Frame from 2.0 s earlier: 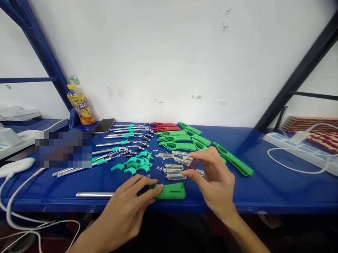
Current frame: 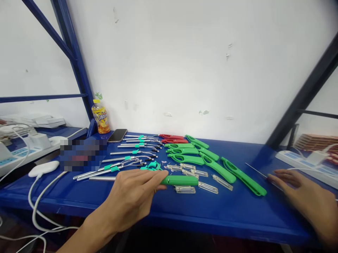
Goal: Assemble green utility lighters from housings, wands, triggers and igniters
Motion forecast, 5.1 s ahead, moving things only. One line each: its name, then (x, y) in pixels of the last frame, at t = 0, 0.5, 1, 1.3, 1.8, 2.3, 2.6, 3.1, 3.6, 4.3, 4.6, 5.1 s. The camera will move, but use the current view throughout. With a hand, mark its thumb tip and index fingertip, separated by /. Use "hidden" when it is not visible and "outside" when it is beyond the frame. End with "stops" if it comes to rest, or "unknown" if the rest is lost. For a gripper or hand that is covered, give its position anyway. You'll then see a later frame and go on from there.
assembled green utility lighter: (163, 181) (170, 167) (176, 161) (178, 159) (185, 148) (182, 148) (182, 147) stops
thin red-handled screwdriver: (269, 179) (278, 180) stops
left hand: (161, 180)/(169, 175) (172, 171)/(174, 159) (168, 158)/(179, 152) (170, 153)/(178, 144) (201, 174)/(186, 148) (202, 177)/(182, 157) (201, 176)/(182, 156) (203, 172)/(182, 143) (200, 175)/(185, 152) (199, 176)/(185, 153) (200, 174)/(182, 147) (202, 173)/(185, 149)
right hand: (274, 172)/(276, 176) (186, 181)/(176, 159) (200, 194)/(180, 161) (191, 187)/(176, 165) (181, 166)/(177, 149) (177, 170)/(173, 160) (178, 170)/(171, 161) (176, 169)/(168, 155) (178, 174)/(167, 154) (178, 176)/(165, 155) stops

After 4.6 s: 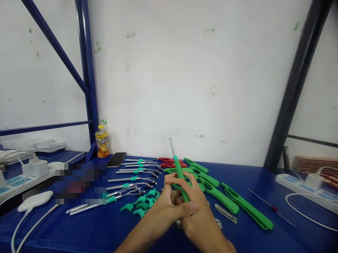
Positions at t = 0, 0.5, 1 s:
assembled green utility lighter: (180, 173) (180, 174) (109, 181)
left hand: (200, 203)/(182, 173) (201, 202)/(185, 175) (149, 218)/(139, 245)
right hand: (181, 208)/(166, 183) (180, 205)/(166, 184) (113, 203)/(108, 197)

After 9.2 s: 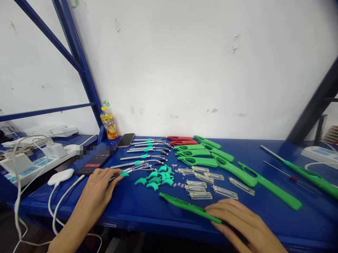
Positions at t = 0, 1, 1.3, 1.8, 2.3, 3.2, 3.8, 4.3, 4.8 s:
green housing base half: (190, 207) (196, 219) (196, 218) (196, 216) (197, 215) (197, 211) stops
metal wand with teal collar and wires: (119, 176) (153, 209) (153, 210) (156, 209) (157, 208) (162, 204) stops
left hand: (124, 178)/(122, 175) (153, 210)/(160, 204) (152, 211)/(158, 207) (154, 211)/(162, 204) (155, 210)/(166, 199) (153, 203)/(171, 206) (147, 203)/(170, 204) (151, 201)/(170, 203) (154, 198)/(162, 193)
right hand: (216, 226)/(204, 211) (219, 230)/(211, 212) (220, 227)/(214, 214) (219, 225)/(215, 216) (220, 226)/(214, 217) (217, 224)/(213, 213) (205, 214)/(194, 213) (206, 213)/(193, 211) (207, 212)/(202, 217)

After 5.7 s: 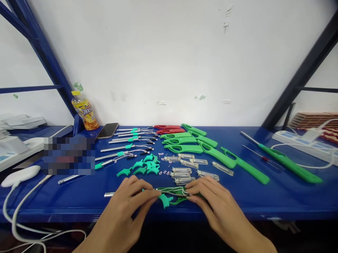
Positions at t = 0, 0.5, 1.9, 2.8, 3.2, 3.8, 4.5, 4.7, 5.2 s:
teal plastic trigger: (165, 200) (171, 194) (177, 195) stops
left hand: (152, 194)/(164, 196) (160, 188)/(172, 191) (163, 188)/(176, 189) (154, 193)/(177, 194) (154, 195)/(179, 191) (153, 196)/(178, 193) (152, 190)/(178, 191) (153, 190)/(178, 191) (156, 193)/(179, 191)

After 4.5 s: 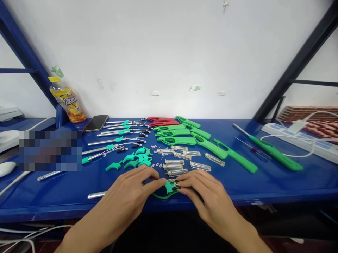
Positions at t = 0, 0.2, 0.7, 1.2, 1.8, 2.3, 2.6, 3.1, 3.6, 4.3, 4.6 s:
left hand: (143, 184)/(169, 183) (143, 183)/(169, 183) (146, 186)/(170, 184) (142, 188)/(168, 180) (138, 192)/(171, 183) (145, 189)/(168, 185) (146, 189)/(171, 185) (146, 188)/(170, 187) (148, 185)/(168, 186) (150, 184)/(167, 185) (162, 186)/(166, 186)
right hand: (181, 188)/(177, 190) (181, 188)/(178, 189) (182, 188)/(178, 188) (181, 188)/(178, 188) (182, 188)/(179, 187) (181, 191)/(178, 191) (180, 194)/(178, 195) (179, 193)/(180, 197) (180, 189)/(179, 197) (175, 200)/(175, 187) (168, 198)/(164, 185)

